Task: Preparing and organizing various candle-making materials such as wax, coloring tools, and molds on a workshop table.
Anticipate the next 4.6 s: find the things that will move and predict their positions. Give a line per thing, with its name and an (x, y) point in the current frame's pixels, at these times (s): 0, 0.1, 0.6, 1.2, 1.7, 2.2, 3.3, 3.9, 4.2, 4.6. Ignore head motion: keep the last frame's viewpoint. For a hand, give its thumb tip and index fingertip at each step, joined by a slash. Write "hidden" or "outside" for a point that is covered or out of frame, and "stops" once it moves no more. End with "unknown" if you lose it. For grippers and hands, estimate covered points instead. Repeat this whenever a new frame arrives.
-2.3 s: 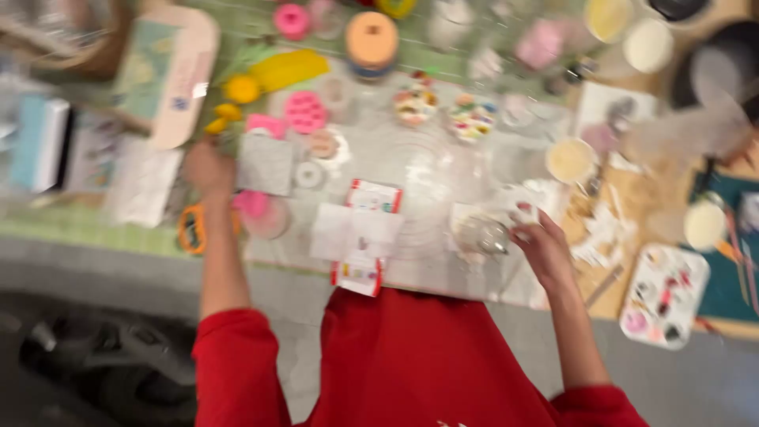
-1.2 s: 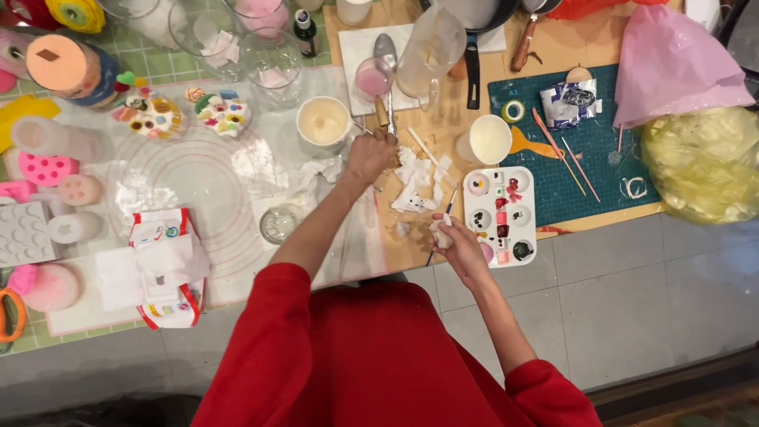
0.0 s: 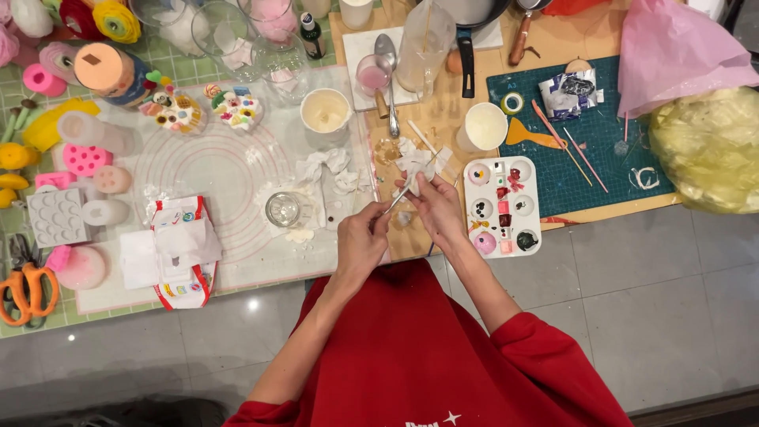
crumpled white wipe: (419, 178) (421, 179) (479, 150) (394, 201) (390, 220) (370, 213) (318, 213) (279, 208) (293, 210) (302, 219)
thin metal sculpting tool: (397, 199) (399, 201) (356, 249) (392, 221) (372, 194) (328, 177) hidden hidden hidden hidden
left hand: (386, 216)/(389, 203) (387, 220)/(391, 207) (358, 233)/(364, 226) (380, 185)/(384, 181) (361, 162)/(367, 167) (349, 192)/(351, 190) (32, 227)/(25, 228) outside outside outside
right hand: (422, 176)/(410, 171) (426, 175)/(415, 171) (486, 147)/(477, 141) (393, 200)/(385, 206) (387, 221)/(382, 231) (368, 216)/(359, 216) (319, 203)/(313, 208) (281, 199)/(277, 208) (297, 201)/(292, 210) (303, 212)/(299, 210)

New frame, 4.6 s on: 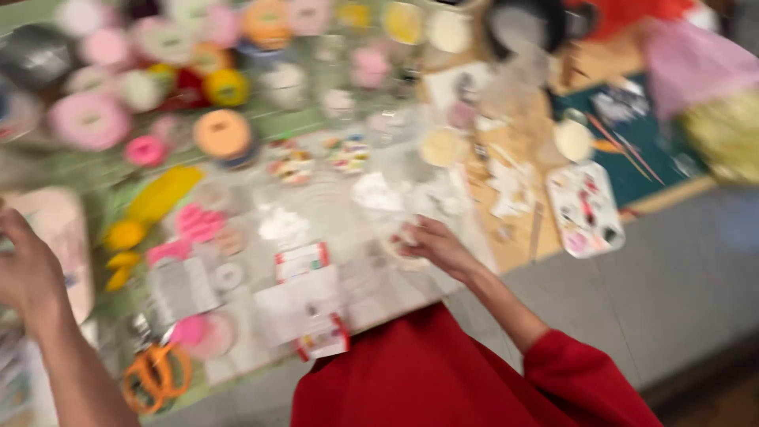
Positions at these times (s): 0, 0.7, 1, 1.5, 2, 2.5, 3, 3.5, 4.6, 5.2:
crumpled white wipe: (409, 234) (569, 217) (552, 210) (517, 185) (566, 187) (609, 138) (597, 110) (608, 148) (600, 159) (659, 123)
pink sculpting tools: (619, 142) (619, 142) (619, 142) (619, 142) (616, 93) (665, 96) (706, 124) (706, 116) hidden hidden
orange plastic scraper: (602, 145) (602, 145) (602, 145) (602, 145) (602, 145) (602, 145) (602, 145) (602, 145) (593, 107) (661, 96)
left hand: (11, 224)/(16, 220) (583, 230)/(584, 207) (559, 218)/(556, 203) (527, 191)/(511, 183) (576, 189)/(559, 182) (619, 141)/(601, 131) (603, 112)/(597, 103) (599, 142)/(602, 136) (605, 159)/(592, 151) (651, 135)/(660, 121)
right hand: (410, 226)/(402, 226) (562, 219)/(546, 200) (564, 213)/(545, 200) (621, 136)/(625, 130) (589, 115)/(591, 107) (626, 123)/(619, 122) (663, 148)/(646, 154) (664, 129)/(651, 134) (588, 135)/(584, 128) (678, 96)/(624, 131)

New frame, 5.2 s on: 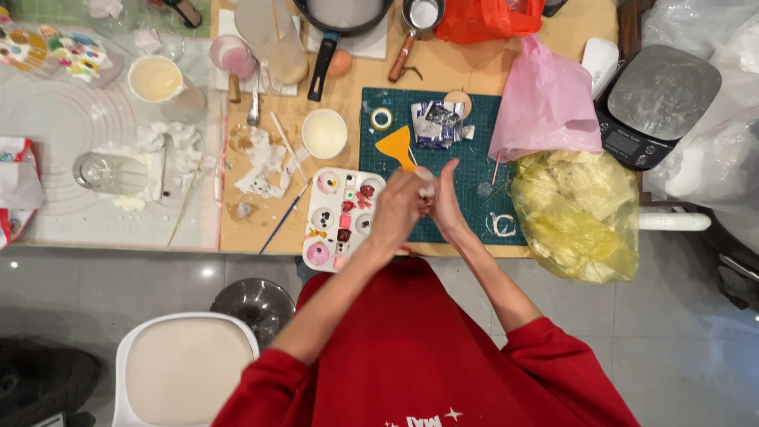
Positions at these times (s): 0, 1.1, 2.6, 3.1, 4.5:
crumpled white wipe: (425, 183) (414, 193) (387, 165) (399, 131) (463, 196)
orange plastic scraper: (397, 147) (444, 148) hidden hidden hidden
blue and silver foil packet: (439, 125) (439, 125) (439, 125) (435, 125) (492, 164)
pink plastic bag: (544, 108) (544, 108) (533, 91) (537, 97) (519, 105)
left hand: (415, 193)/(423, 180) (408, 199)/(415, 192) (407, 134)/(396, 149) (429, 126)/(404, 109) (477, 164)/(479, 169)
right hand: (455, 162)/(406, 178) (447, 158)/(431, 159) (537, 127)/(539, 128) (544, 124)/(577, 118) (520, 121)/(531, 117)

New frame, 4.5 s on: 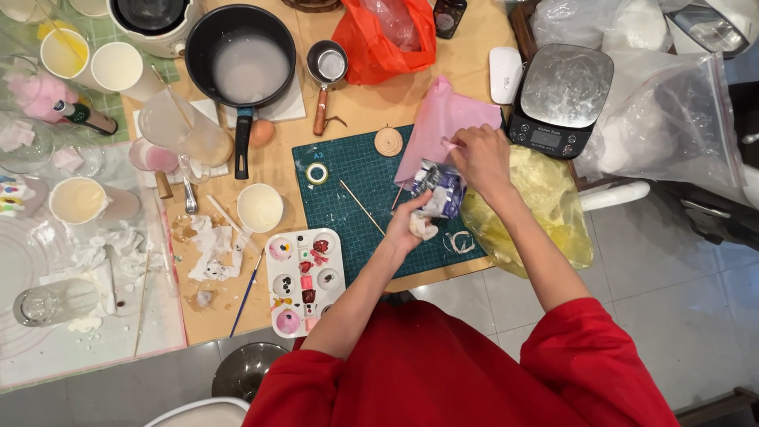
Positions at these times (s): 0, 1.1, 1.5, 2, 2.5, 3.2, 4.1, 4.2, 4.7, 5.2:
crumpled white wipe: (421, 224) hidden hidden (327, 256) (215, 346) (58, 363) outside outside outside outside
blue and silver foil packet: (438, 190) (426, 152) hidden hidden hidden hidden hidden hidden hidden hidden
pink plastic bag: (448, 128) (471, 103) (462, 110) (463, 113) (463, 113) (463, 113) (463, 113) (463, 113) (463, 113) hidden
small yellow tape roll: (317, 173) (317, 173) (311, 160) (310, 227) (178, 330) outside outside outside outside outside
orange egg-shaped sponge: (261, 133) (261, 133) (261, 133) (261, 133) (263, 157) outside outside outside outside hidden
left hand: (425, 191)/(429, 195) (480, 128)/(476, 126) (339, 169)/(332, 155) (313, 221)/(326, 210) (179, 325)/(186, 311) (76, 354)/(44, 331) outside outside outside outside
right hand: (450, 147)/(459, 141) (479, 122)/(488, 122) (462, 134)/(475, 120) (316, 156)/(307, 128) (280, 158)/(278, 134) (117, 289)/(82, 296) (42, 317)/(55, 293) (35, 316)/(55, 291) outside outside

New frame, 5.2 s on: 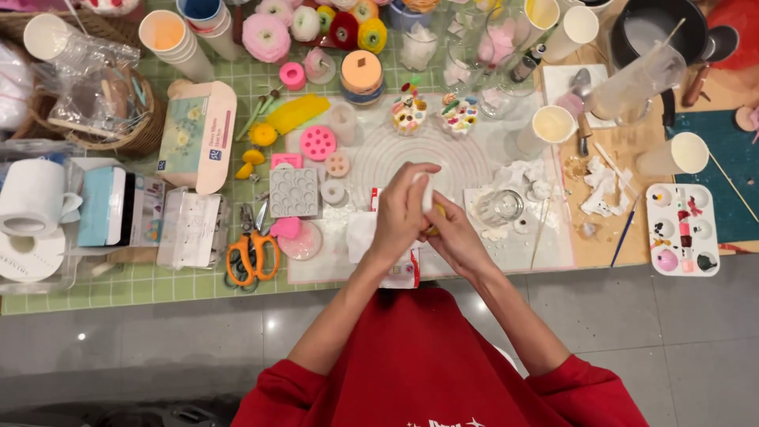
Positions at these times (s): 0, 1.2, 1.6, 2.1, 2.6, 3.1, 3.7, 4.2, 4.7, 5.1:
crumpled white wipe: (425, 193) (372, 189) hidden hidden hidden hidden (444, 265) (615, 315) (690, 282) outside
small yellow tape roll: (438, 216) (398, 227) (381, 213) (373, 210) (309, 195) (244, 214) (244, 214) hidden hidden hidden
orange egg-shaped sponge: hidden (348, 242) (290, 209) (103, 120) (38, 158) (38, 158) hidden hidden hidden hidden
blue paintbrush: (623, 236) (623, 236) (623, 236) (623, 236) (623, 236) (623, 236) (623, 236) (623, 236) (630, 256) (752, 244)
left hand: (422, 181)/(435, 166) (371, 194)/(381, 182) (284, 191)/(294, 181) (130, 134)/(129, 124) (294, 205)/(299, 203) (254, 223)/(260, 230) (458, 274)/(454, 262) (600, 266)/(595, 264) (610, 265)/(603, 266) (716, 255)/(712, 258)
right hand: (428, 206)/(417, 195) (378, 248)/(370, 210) (365, 225)/(357, 185) (366, 183)/(345, 185) (332, 176)/(308, 174) (390, 216)/(374, 214) (458, 254)/(444, 230) (633, 312)/(617, 294) (718, 285)/(697, 270) outside

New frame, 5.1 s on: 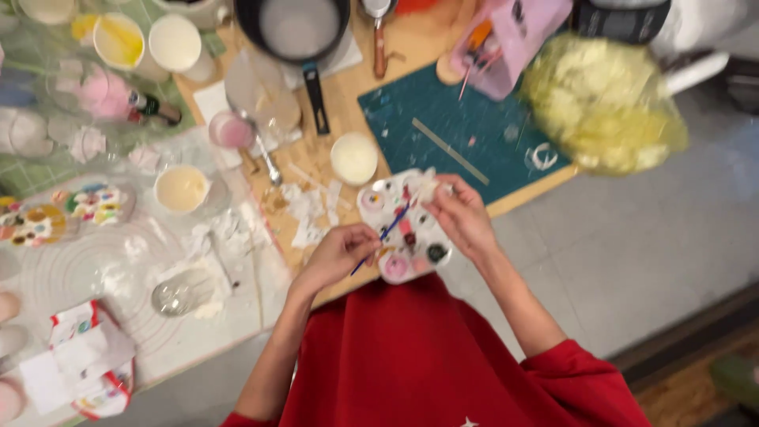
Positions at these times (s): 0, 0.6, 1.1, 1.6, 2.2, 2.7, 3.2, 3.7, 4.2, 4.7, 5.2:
crumpled white wipe: (425, 187) (499, 167) (566, 152) (523, 141) (501, 173) (500, 154) (431, 212) (353, 269) (349, 251) (341, 260) (341, 265)
pink plastic bag: (508, 42) (508, 42) (508, 42) (508, 42) (508, 42) (508, 42) (508, 42) (508, 42) (508, 42) (508, 42) (488, 32)
blue paintbrush: (384, 235) (418, 26) hidden hidden hidden hidden hidden hidden hidden hidden hidden
round wooden disc: (449, 69) (449, 69) (449, 69) (449, 69) (421, 77) (403, 51) stops
wooden skewer: (451, 151) (451, 151) (451, 151) (451, 151) (451, 151) (451, 151) (451, 151) (431, 165) (413, 198) (441, 176) (441, 176)
left hand: (378, 246)/(378, 249) (412, 26)/(417, 37) outside outside (419, 94)/(413, 71) (418, 100)/(414, 92) (439, 214)/(425, 207) (355, 265)/(352, 262) (350, 250)/(349, 245) (341, 259)/(339, 256) (340, 265)/(337, 262)
right hand: (441, 190)/(435, 181) (498, 166)/(498, 159) (567, 147)/(562, 141) (530, 143)/(520, 133) (506, 169)/(497, 165) (507, 150)/(496, 147) (453, 181)/(452, 174) (446, 186)/(450, 181) (415, 208)/(414, 212) (435, 170)/(441, 156) (532, 13)/(523, 9)

